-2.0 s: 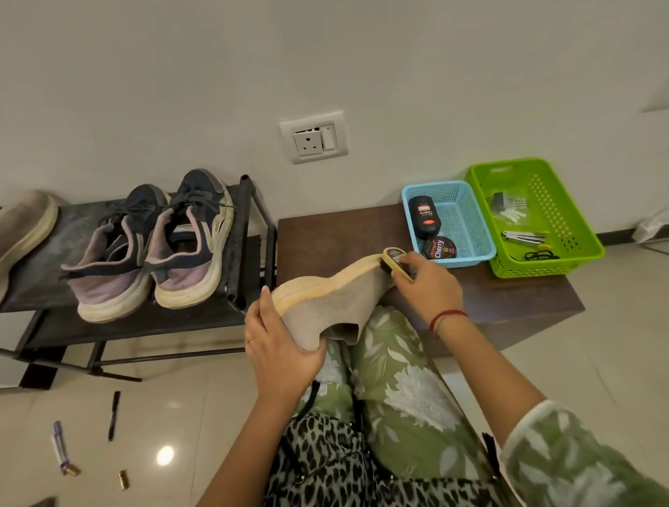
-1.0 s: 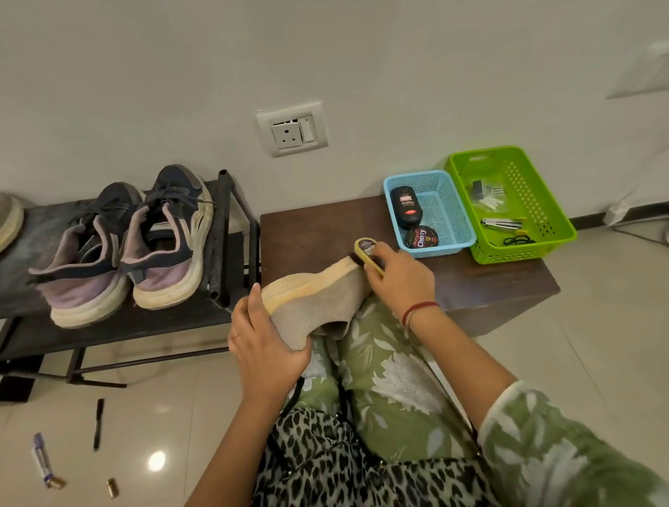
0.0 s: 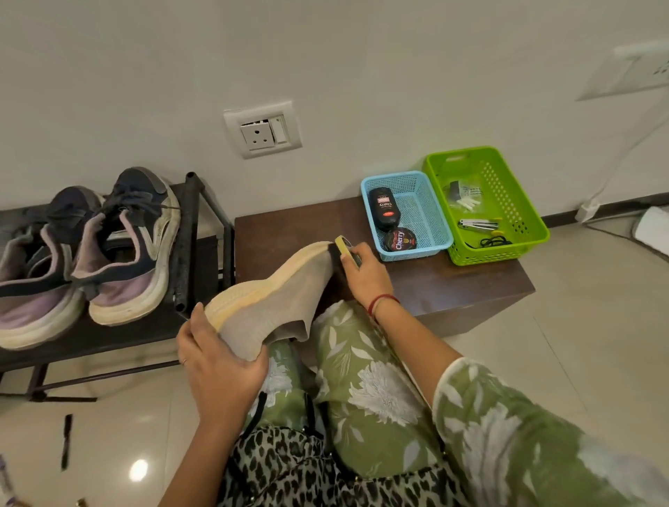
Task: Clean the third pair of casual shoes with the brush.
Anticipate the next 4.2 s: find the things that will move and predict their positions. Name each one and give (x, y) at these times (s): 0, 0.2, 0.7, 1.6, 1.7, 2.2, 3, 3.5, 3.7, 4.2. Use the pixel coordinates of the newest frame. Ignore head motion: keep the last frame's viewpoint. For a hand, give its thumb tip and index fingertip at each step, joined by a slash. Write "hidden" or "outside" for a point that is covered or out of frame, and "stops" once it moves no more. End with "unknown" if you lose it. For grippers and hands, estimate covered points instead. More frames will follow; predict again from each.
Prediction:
beige slip-on shoe: (272, 301) (262, 301) (264, 286) (283, 305) (279, 314) (290, 304) (259, 294) (261, 291) stops
yellow shoe brush with black bristles: (346, 254) (334, 255) (336, 252) (312, 282) (310, 267) (280, 231) (301, 299) (294, 287) (279, 321) (284, 335)
left hand: (264, 348)/(203, 306) (255, 350)/(196, 310) (245, 317)/(183, 305) (273, 271)/(234, 255) (258, 270)/(263, 232) (277, 290)/(266, 301) (238, 315)/(239, 314) (243, 313)/(253, 319) (239, 315)/(249, 319) (239, 313)/(248, 314)
right hand: (344, 254)/(348, 256) (336, 254)/(341, 255) (331, 246)/(342, 241) (308, 320)/(310, 285) (309, 304)/(308, 274) (286, 263)/(287, 233) (290, 315)/(300, 287) (289, 300)/(278, 272) (276, 335)/(259, 303) (276, 355)/(280, 304)

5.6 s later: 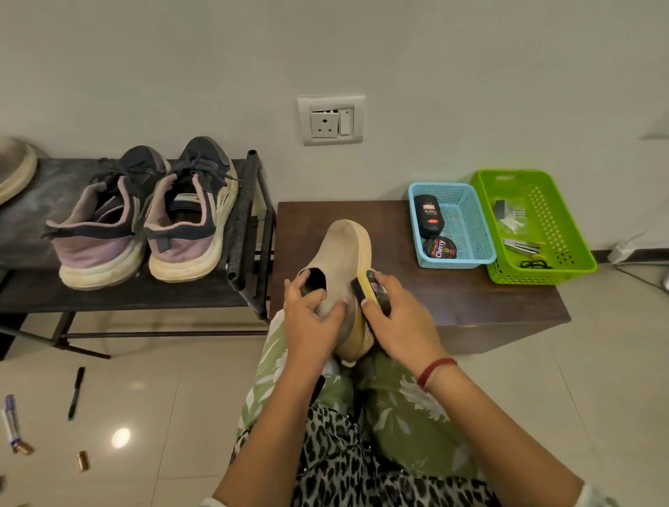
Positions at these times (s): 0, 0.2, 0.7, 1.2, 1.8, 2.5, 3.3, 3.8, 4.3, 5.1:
beige slip-on shoe: (342, 280) (327, 273) (325, 279) (329, 284) (330, 282) (333, 282) (303, 273) (320, 264) (338, 251) (328, 262)
yellow shoe brush with black bristles: (372, 293) (359, 307) (354, 281) (351, 239) (346, 232) (353, 233) (342, 243) (358, 259) (376, 254) (367, 248)
left hand: (347, 299)/(338, 308) (333, 301)/(324, 303) (328, 305)/(317, 319) (333, 310)/(319, 325) (330, 311)/(315, 321) (329, 311)/(314, 319) (296, 283)/(265, 273) (325, 309)/(293, 247) (338, 297)/(310, 247) (322, 286)/(303, 258)
right hand: (366, 294)/(373, 268) (352, 316)/(364, 286) (352, 288)/(353, 264) (350, 242)/(356, 231) (343, 227)/(350, 220) (349, 228)/(355, 219) (343, 247)/(342, 222) (358, 248)/(355, 230) (375, 254)/(377, 226) (364, 258)/(359, 232)

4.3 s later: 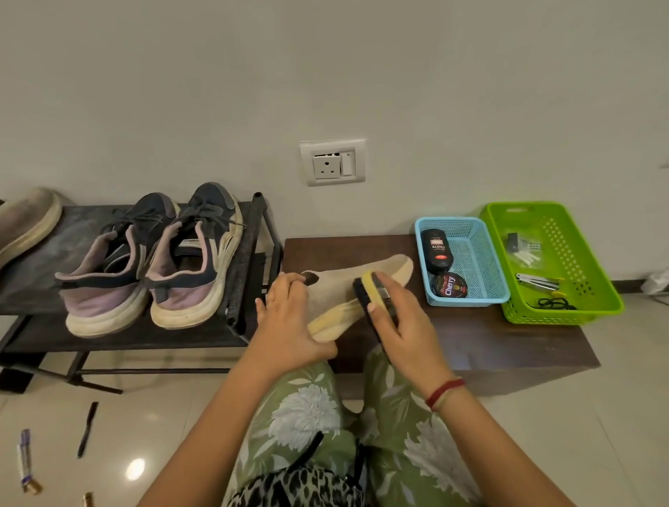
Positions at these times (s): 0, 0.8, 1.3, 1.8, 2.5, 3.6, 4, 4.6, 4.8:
beige slip-on shoe: (337, 296) (328, 306) (331, 307) (322, 307) (315, 303) (312, 311) (322, 313) (319, 316) (317, 310)
yellow shoe brush with black bristles: (375, 300) (368, 291) (384, 294) (403, 294) (395, 295) (343, 293) (381, 279) (360, 297) (371, 266)
left hand: (337, 346)/(310, 291) (321, 331)/(303, 302) (318, 342)/(304, 310) (295, 357)/(284, 325) (296, 365)/(294, 315) (313, 360)/(295, 331) (312, 363)/(296, 338) (313, 366)/(298, 332) (313, 363)/(299, 323)
right hand: (374, 301)/(376, 270) (365, 303)/(360, 275) (381, 300)/(377, 274) (399, 287)/(398, 268) (395, 290)/(397, 273) (347, 309)/(339, 277) (382, 284)/(376, 262) (366, 303)/(356, 285) (374, 276)/(369, 257)

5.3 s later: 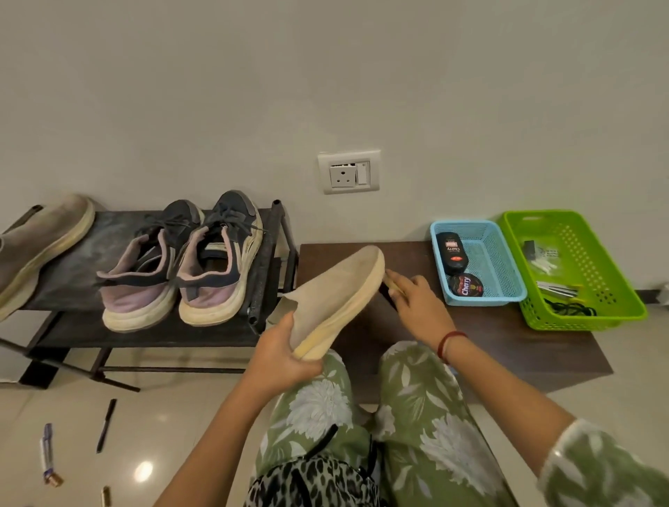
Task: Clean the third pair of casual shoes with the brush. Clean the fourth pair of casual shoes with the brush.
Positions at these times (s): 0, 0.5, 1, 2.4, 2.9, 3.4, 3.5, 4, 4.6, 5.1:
beige slip-on shoe: (330, 300) (338, 287) (331, 278) (55, 228) (81, 249) (83, 251) (77, 259) stops
beige slip-on shoe: (40, 248) (40, 248) (40, 248) (40, 248) (40, 248) (40, 248) (40, 248) (37, 250) outside (297, 245)
yellow shoe brush with black bristles: (390, 290) (405, 327) (413, 323) (273, 297) (263, 290) (256, 288) (253, 286) (250, 274) (251, 270) (417, 314)
left hand: (322, 364)/(310, 335) (337, 344)/(313, 309) (342, 345)/(304, 320) (86, 274)/(29, 249) (106, 296)/(78, 278) (73, 304)/(41, 255) outside outside outside (261, 268)/(235, 280)
right hand: (394, 288)/(389, 270) (412, 313)/(406, 297) (422, 304)/(416, 292) (274, 295)/(276, 267) (256, 298)/(278, 261) (251, 295)/(270, 256) (243, 287)/(266, 253) (248, 274)/(256, 244) (251, 273)/(255, 237) (425, 306)/(428, 280)

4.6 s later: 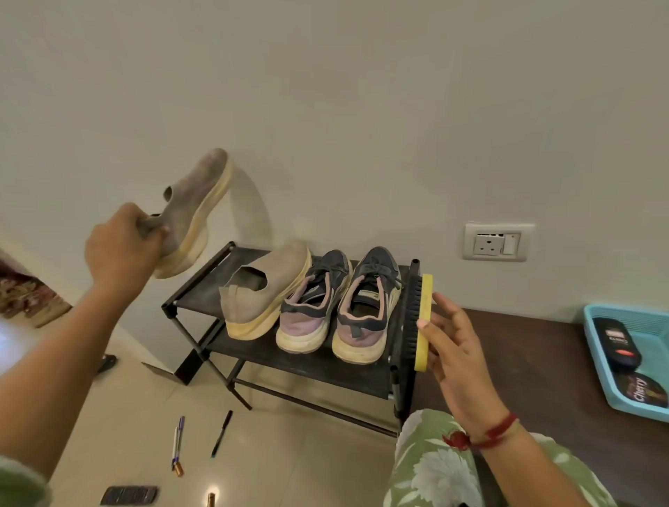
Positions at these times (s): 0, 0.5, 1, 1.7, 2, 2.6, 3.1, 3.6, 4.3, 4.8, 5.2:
beige slip-on shoe: (191, 212) (540, 362) (588, 409) (588, 425) (577, 430) (515, 414) (492, 398) (498, 395) (485, 374) (479, 369) (484, 370)
yellow shoe brush with black bristles: (419, 322) (605, 406) (575, 437) (552, 440) (560, 439) (598, 429) (594, 433) (593, 438) (570, 388) (534, 396) (550, 405)
left hand: (160, 225)/(144, 227) (440, 323)/(419, 329) (511, 396)/(491, 401) (520, 458)/(514, 449) (510, 426)/(496, 427) (533, 384)/(541, 406) (548, 426)/(546, 424) (554, 406)/(550, 402) (524, 358)/(524, 352) (512, 362)/(516, 370) (514, 368)/(513, 370)
right hand: (420, 325)/(426, 294) (621, 399)/(617, 370) (579, 434)/(591, 410) (557, 434)/(572, 413) (567, 433)/(579, 415) (593, 439)/(613, 407) (596, 429)/(604, 409) (586, 431)/(604, 413) (565, 390)/(582, 368) (530, 404)/(538, 381) (541, 407)/(555, 386)

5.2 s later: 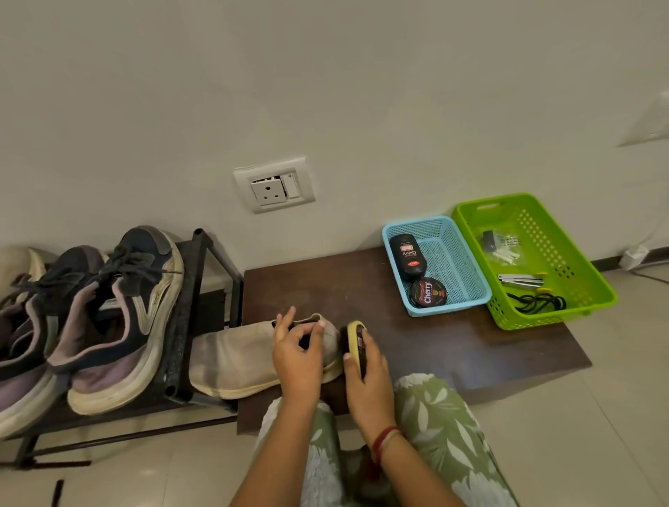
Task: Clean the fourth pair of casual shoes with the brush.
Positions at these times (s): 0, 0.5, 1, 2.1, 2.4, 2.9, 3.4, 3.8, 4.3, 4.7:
yellow shoe brush with black bristles: (354, 347) (338, 343) (342, 354) (347, 351) (335, 349) (350, 360) (350, 345) (351, 354) (330, 347) (331, 347)
left hand: (318, 322)/(320, 324) (317, 328)/(322, 325) (313, 329)/(317, 327) (316, 328)/(321, 328) (317, 326)/(322, 327) (315, 326)/(322, 328) (324, 322)/(329, 333) (321, 327)/(330, 339) (317, 327)/(326, 331) (318, 327)/(327, 334)
right hand: (346, 353)/(358, 325) (340, 357)/(349, 327) (337, 362)/(346, 331) (340, 355)/(348, 327) (336, 356)/(344, 328) (341, 359)/(351, 332) (347, 355)/(357, 328) (343, 358)/(355, 332) (334, 356)/(342, 327) (334, 358)/(341, 328)

